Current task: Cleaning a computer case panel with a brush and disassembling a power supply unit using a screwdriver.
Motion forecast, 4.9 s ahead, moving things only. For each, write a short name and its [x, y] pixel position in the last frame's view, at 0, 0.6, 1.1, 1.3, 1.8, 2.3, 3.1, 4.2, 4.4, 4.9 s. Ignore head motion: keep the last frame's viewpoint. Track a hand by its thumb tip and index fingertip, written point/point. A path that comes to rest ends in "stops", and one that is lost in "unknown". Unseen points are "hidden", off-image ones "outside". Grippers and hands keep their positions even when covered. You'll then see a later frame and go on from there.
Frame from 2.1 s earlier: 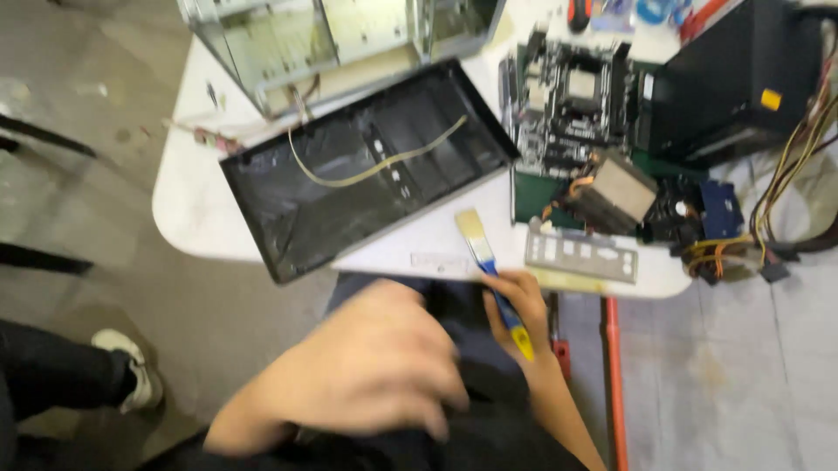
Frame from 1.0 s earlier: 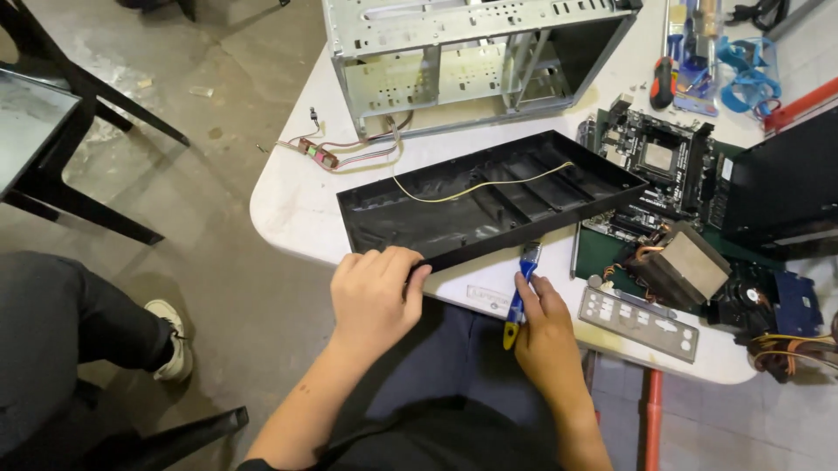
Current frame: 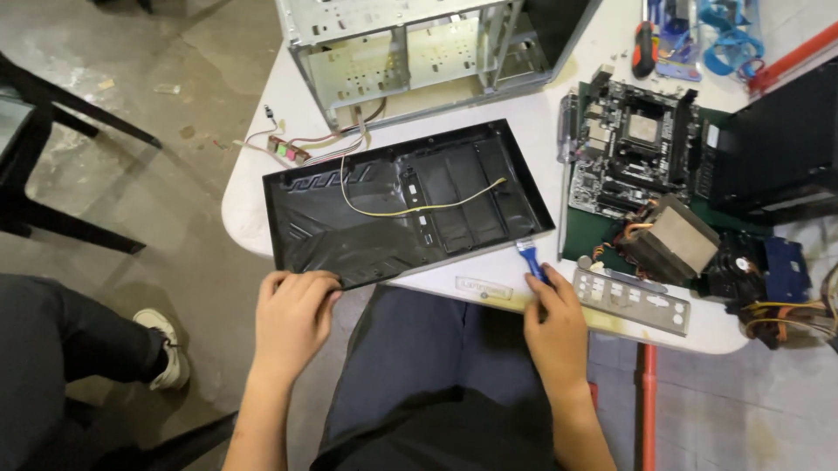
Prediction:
blue and yellow paintbrush: [536, 268] [540, 240] [538, 236] [538, 236] [538, 236] [538, 236] [538, 236] [542, 238] [548, 240] [414, 149]
black plastic front panel: [409, 205] [385, 232] [381, 245] [380, 246] [384, 245] [383, 246] [397, 222] [384, 222] stops
small audio and USB port board: [288, 150] [288, 150] [288, 150] [288, 150] [285, 149] [291, 154] [300, 163] [273, 135] stops
multicolored wires with LEDs and switch: [262, 136] [262, 136] [262, 136] [262, 136] [311, 141] [253, 112] [394, 164] [315, 209] stops
left hand: [337, 289]/[336, 289] [310, 316]/[304, 318] [263, 231]/[264, 228] [268, 173]/[266, 162] [282, 156]/[279, 151] [340, 134]/[342, 136] [388, 184]/[383, 173] [258, 133]/[257, 115] [252, 134]/[249, 110] [257, 130]/[250, 113]
right hand: [536, 298]/[528, 276] [547, 261]/[542, 236] [487, 297]/[487, 286] [486, 296]/[488, 287] [484, 299]/[490, 289] [486, 300]/[490, 288] [501, 266]/[504, 262] [547, 268]/[555, 247] [539, 276]/[559, 249] [468, 198]/[457, 174]

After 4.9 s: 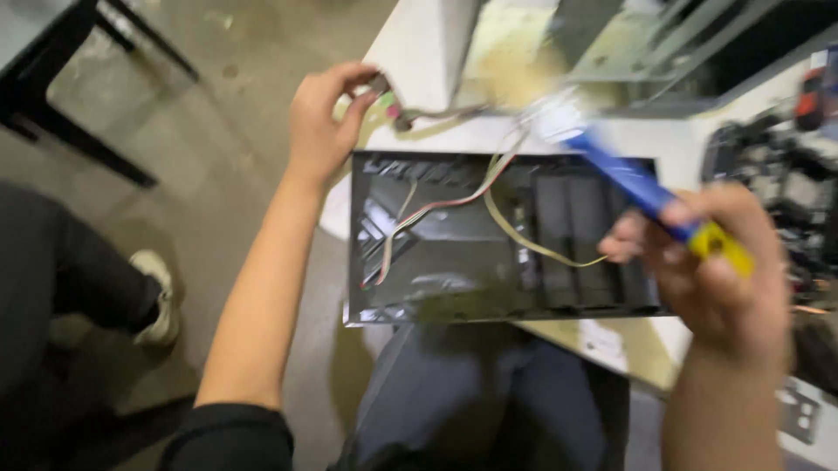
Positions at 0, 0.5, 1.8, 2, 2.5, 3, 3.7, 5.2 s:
blue and yellow paintbrush: [618, 170] [529, 123] [501, 127] [504, 122] [491, 127] [485, 132] [486, 119] [511, 121]
small audio and USB port board: [389, 103] [401, 95] [416, 123] [414, 123] [408, 121] [404, 125] [400, 121] [400, 112]
left hand: [372, 93]/[373, 70] [384, 88]/[372, 67] [400, 122]/[400, 88] [399, 125]/[402, 92] [390, 119]/[390, 87] [384, 117]/[383, 86] [379, 117]/[379, 86] [383, 107]/[380, 78]
right hand: [710, 260]/[687, 220] [543, 158]/[546, 140] [512, 140]/[522, 130] [522, 133]/[525, 123] [507, 141]/[515, 129] [487, 159]/[499, 143] [493, 141]/[502, 124] [519, 127]/[532, 120]

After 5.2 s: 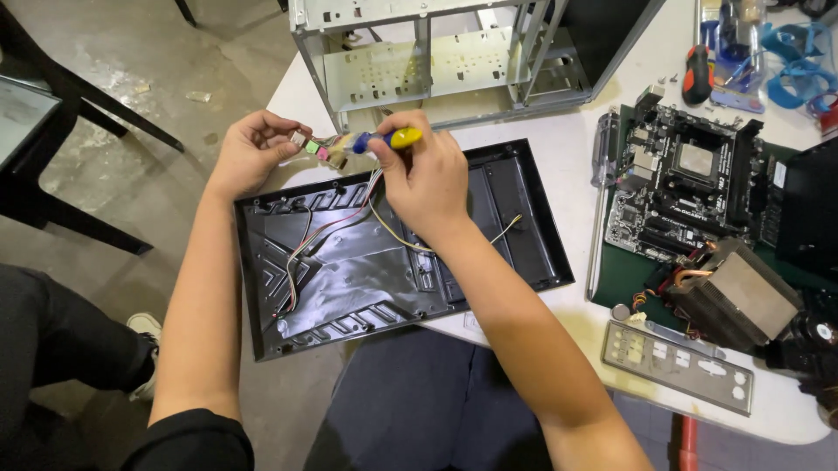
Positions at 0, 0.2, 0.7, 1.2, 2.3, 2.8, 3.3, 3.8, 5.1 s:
blue and yellow paintbrush: [373, 141] [371, 140] [352, 155] [359, 165] [375, 150] [380, 154] [362, 160] [370, 151] [592, 220]
left hand: [301, 147]/[295, 123] [300, 148]/[296, 124] [299, 154]/[296, 124] [301, 144]/[308, 120] [301, 145]/[308, 122] [301, 148]/[303, 124] [305, 143]/[312, 121] [299, 142]/[306, 120] [311, 160]/[317, 140]
right hand: [371, 145]/[387, 137] [369, 142]/[382, 134] [350, 165]/[362, 148] [351, 170]/[346, 157] [366, 159]/[366, 148] [366, 158]/[367, 144] [362, 161]/[360, 154] [362, 158]/[363, 151] [587, 232]/[602, 209]

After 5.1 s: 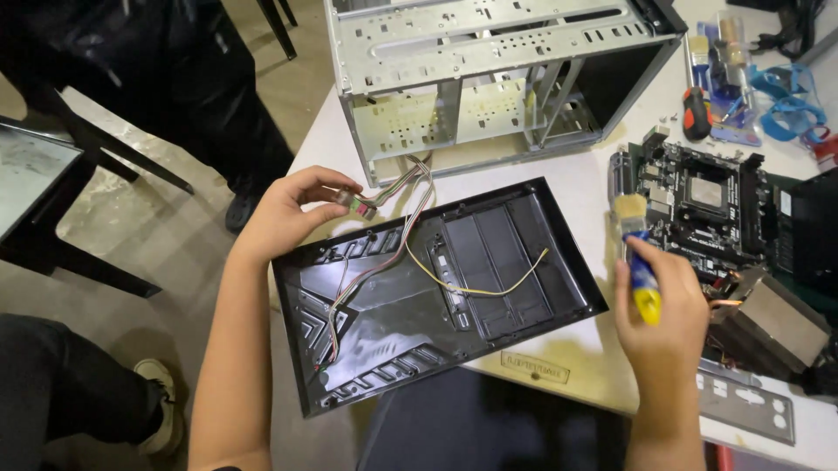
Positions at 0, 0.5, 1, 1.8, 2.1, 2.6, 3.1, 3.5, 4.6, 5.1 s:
blue and yellow paintbrush: [639, 260] [605, 253] [638, 259] stops
small audio and USB port board: [356, 205] [375, 206] [395, 223] [410, 243] [411, 245] [419, 249] [434, 239] [432, 241] [406, 242] hidden
multicolored wires with LEDs and switch: [371, 272] [371, 272] [371, 272] [371, 272] [384, 283] [430, 289] [524, 230] [479, 264] [556, 247] [552, 221]
left hand: [348, 207]/[354, 188] [367, 216]/[373, 195] [391, 234]/[388, 211] [398, 234]/[406, 226] [398, 234]/[409, 221] [394, 246]/[428, 224] [404, 239]/[428, 216] [405, 244]/[425, 223] [382, 238]/[388, 213] [431, 230]/[438, 224]
right hand: [617, 266]/[628, 243] [644, 293]/[604, 243] [570, 292]/[560, 262] [442, 304]/[428, 267] [436, 296]/[415, 273] [455, 286]/[450, 273] [566, 220]/[543, 196] [449, 295]/[452, 249] [517, 213]/[521, 236] [532, 198]/[515, 217]

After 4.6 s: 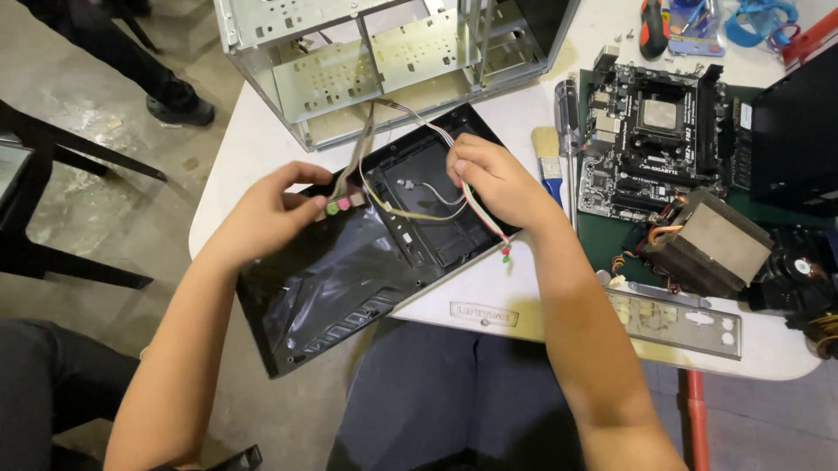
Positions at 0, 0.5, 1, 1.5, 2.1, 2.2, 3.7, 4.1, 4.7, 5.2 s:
small audio and USB port board: [339, 204] hidden hidden hidden hidden hidden [360, 185] stops
multicolored wires with LEDs and switch: [469, 191] [467, 163] [483, 155] [448, 149] [438, 156] [440, 155] [477, 132] [480, 131] [473, 134] [429, 186]
left hand: [322, 202]/[327, 175] [370, 189]/[377, 181] [407, 157]/[421, 135] [403, 175]/[401, 163] [393, 194]/[390, 177] [390, 200]/[389, 182] [389, 164]/[403, 161] [379, 159]/[403, 167] [374, 145]/[392, 158] [387, 159]/[394, 160]
right hand: [453, 159]/[460, 183] [466, 142]/[453, 164] [471, 133]/[468, 163] [438, 160]/[441, 122] [446, 147]/[450, 139] [443, 143]/[448, 139] [472, 127]/[483, 125] [465, 129]/[478, 127] [475, 158]/[483, 129] [538, 163]/[557, 144]

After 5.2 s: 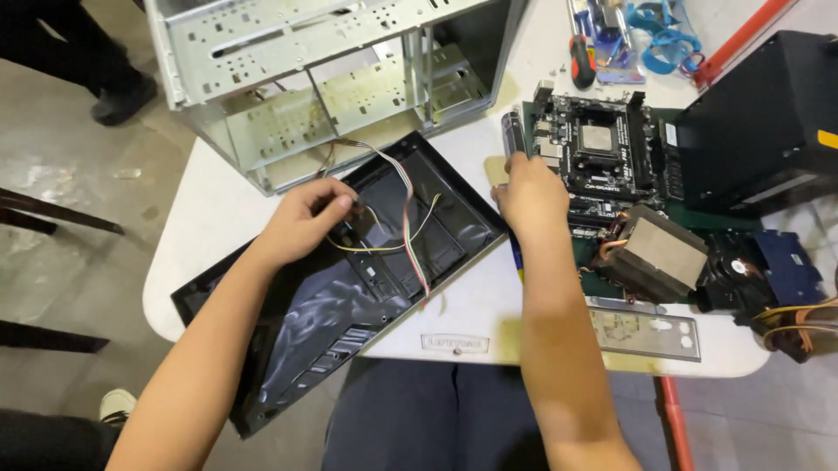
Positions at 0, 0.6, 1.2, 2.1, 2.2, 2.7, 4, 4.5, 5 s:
black plastic front panel: [343, 279] [343, 279] [335, 240] [336, 226] [334, 224] [338, 228] [362, 88] [401, 54] [404, 69]
small audio and USB port board: [321, 231] [321, 231] [321, 231] [252, 186] [268, 187] [389, 31] stops
open metal computer case: [338, 72] [338, 72] [329, 55] outside outside outside outside outside outside
left hand: [350, 199]/[357, 200] [308, 415]/[262, 333] [274, 331]/[269, 326] [259, 211]/[251, 180] [268, 207]/[264, 187] [325, 269]/[308, 220] [338, 154]/[333, 148] [378, 111]/[367, 91] [382, 123]/[372, 107]
right hand: [496, 191]/[512, 172] [485, 143]/[505, 104] [411, 33]/[360, 11] [367, 76]/[355, 28] [369, 76]/[355, 28] [379, 60]/[353, 21] outside outside outside

